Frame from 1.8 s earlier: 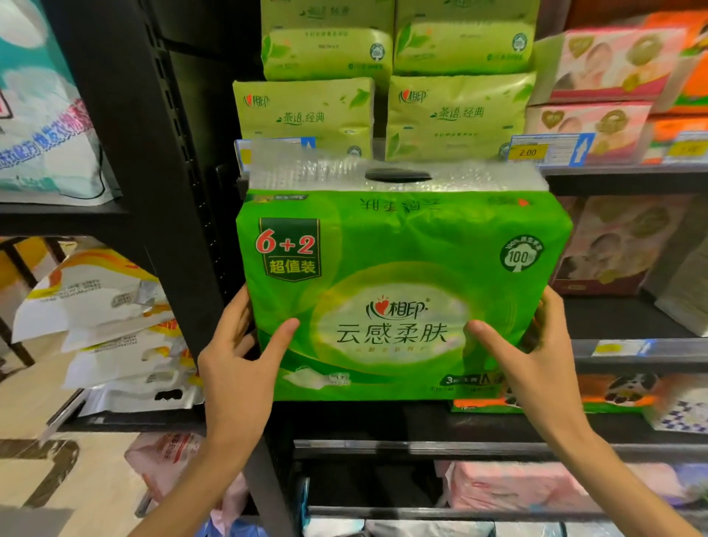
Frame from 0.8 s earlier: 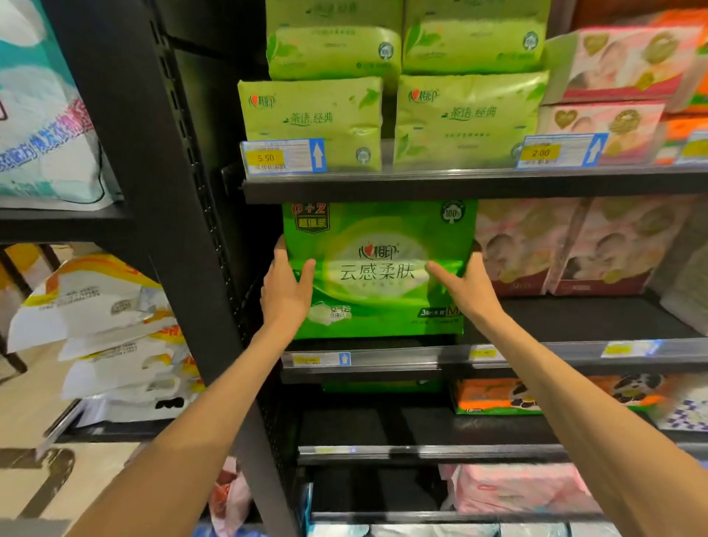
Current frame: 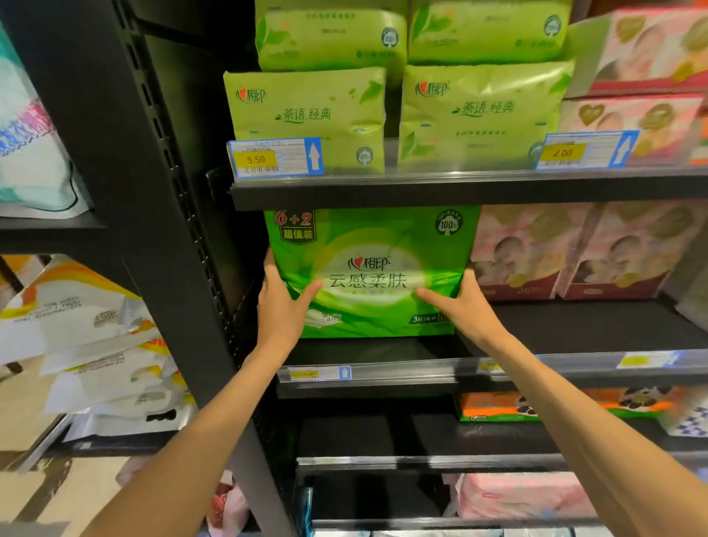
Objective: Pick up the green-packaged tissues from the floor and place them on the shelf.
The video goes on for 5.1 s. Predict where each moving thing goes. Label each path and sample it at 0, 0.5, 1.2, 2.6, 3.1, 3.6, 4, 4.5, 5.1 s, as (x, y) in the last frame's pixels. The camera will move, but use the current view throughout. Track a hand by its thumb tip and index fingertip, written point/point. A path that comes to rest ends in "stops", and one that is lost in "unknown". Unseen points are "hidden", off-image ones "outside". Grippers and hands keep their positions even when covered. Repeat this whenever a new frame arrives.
green 6+2 tissue pack with handle: (372, 271) (377, 274) (364, 299) hidden hidden hidden hidden hidden hidden
left hand: (322, 280)/(274, 246) (321, 278)/(258, 242) (256, 487)/(241, 409) unknown
right hand: (418, 291)/(439, 275) (429, 302)/(456, 275) (364, 476)/(364, 377) unknown

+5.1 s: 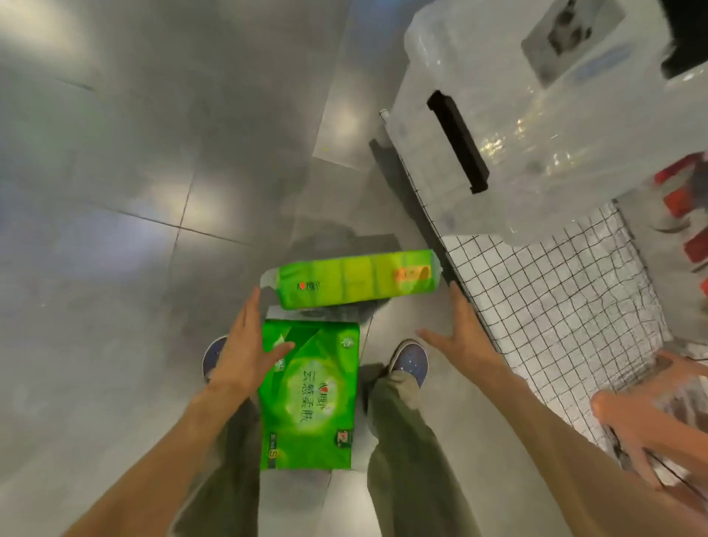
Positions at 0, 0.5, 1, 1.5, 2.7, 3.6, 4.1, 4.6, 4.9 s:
yellow-green 10-roll tissue pack: (354, 279) (355, 254) (350, 227) (339, 230) hidden hidden hidden hidden hidden
left hand: (294, 346)/(257, 290) (306, 299)/(279, 268) (314, 252)/(279, 223) (286, 228)/(247, 194) unknown
right hand: (416, 333)/(452, 287) (404, 285)/(422, 254) (383, 246)/(410, 216) (381, 240)/(405, 211) unknown

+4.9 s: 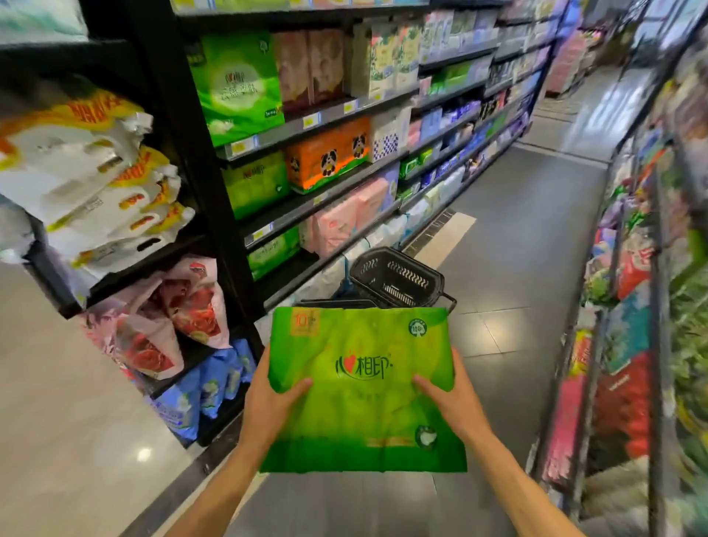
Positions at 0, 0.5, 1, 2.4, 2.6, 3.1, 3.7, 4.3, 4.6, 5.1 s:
yellow-green 10-roll tissue pack: (362, 390) (360, 268) (327, 220) (299, 178) (298, 174) (288, 175) (280, 180) (267, 182) stops
left hand: (313, 378)/(279, 340) (325, 273)/(291, 258) (291, 230)/(264, 226) (285, 208)/(253, 199) (285, 206)/(252, 198) (267, 213)/(249, 198) (260, 201)/(232, 192) (248, 208)/(226, 197) (253, 197)/(216, 187) (251, 201)/(216, 189)
right hand: (414, 375)/(439, 341) (389, 254)/(400, 236) (348, 203)/(355, 194) (325, 188)/(323, 167) (327, 187)/(327, 167) (314, 185)/(318, 165) (299, 181)/(300, 165) (288, 184)/(300, 182) (289, 183)/(297, 173) (296, 189)/(294, 168)

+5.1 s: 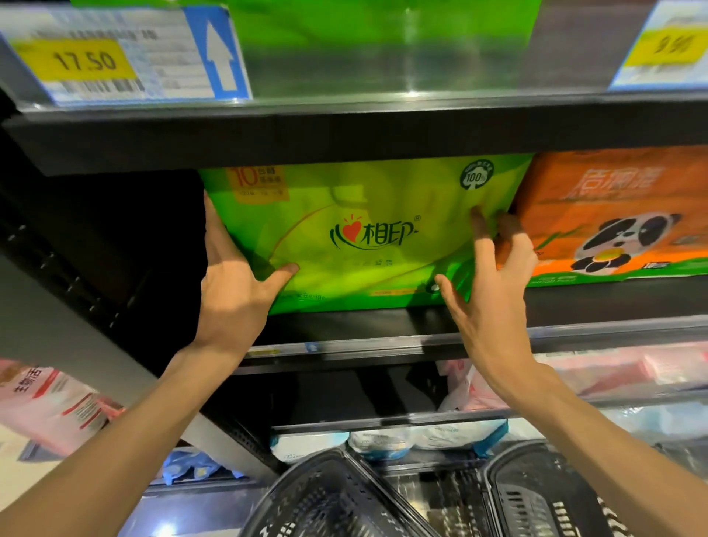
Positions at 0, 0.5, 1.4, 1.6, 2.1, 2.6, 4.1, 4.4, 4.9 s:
yellow-green 10-roll tissue pack: (367, 233) (367, 251) stops
left hand: (296, 261)/(207, 200) (261, 369)/(232, 290) unknown
right hand: (448, 281)/(475, 225) (448, 360)/(463, 261) unknown

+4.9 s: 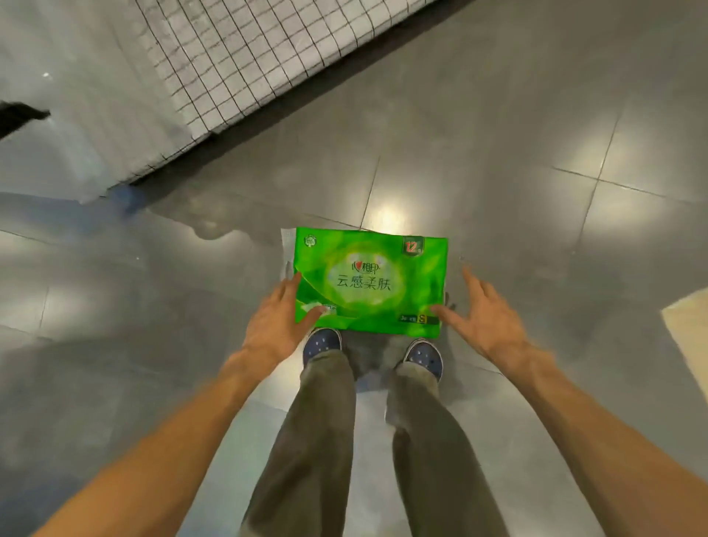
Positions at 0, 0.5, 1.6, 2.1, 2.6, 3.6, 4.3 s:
green 12-count tissue pack: (370, 282) (369, 279) (447, 272) hidden hidden hidden hidden
left hand: (324, 305)/(298, 270) (328, 272)/(294, 253) (355, 246)/(299, 197) unknown
right hand: (431, 305)/(464, 268) (414, 280)/(441, 270) (577, 294)/(605, 271) unknown

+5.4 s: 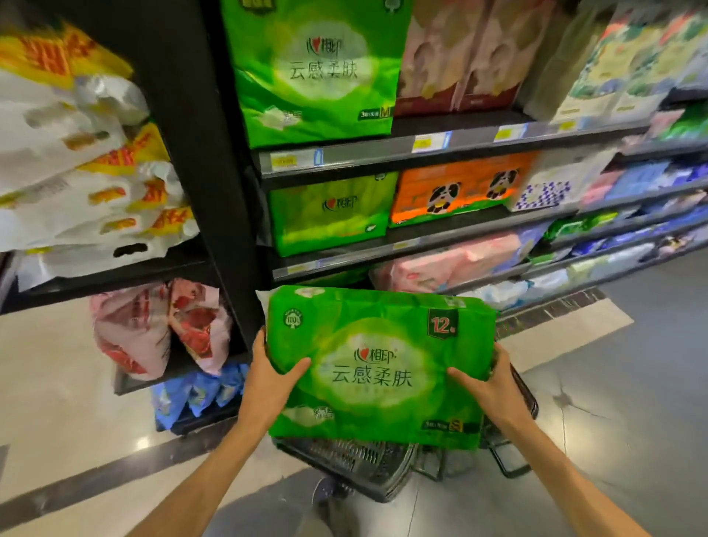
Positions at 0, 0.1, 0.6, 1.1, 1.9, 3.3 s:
green 12-count tissue pack: (378, 368) (370, 351) (358, 314) (356, 307) (338, 291) (331, 284)
left hand: (309, 358)/(265, 325) (306, 346)/(262, 317) (315, 324)/(275, 308) (322, 332)/(290, 325) (302, 316)/(276, 313) (318, 286)/(273, 299)
right hand: (450, 373)/(479, 343) (432, 351)/(459, 325) (404, 313)/(407, 299) (397, 311)/(400, 297) (370, 290)/(379, 280) (353, 283)/(375, 276)

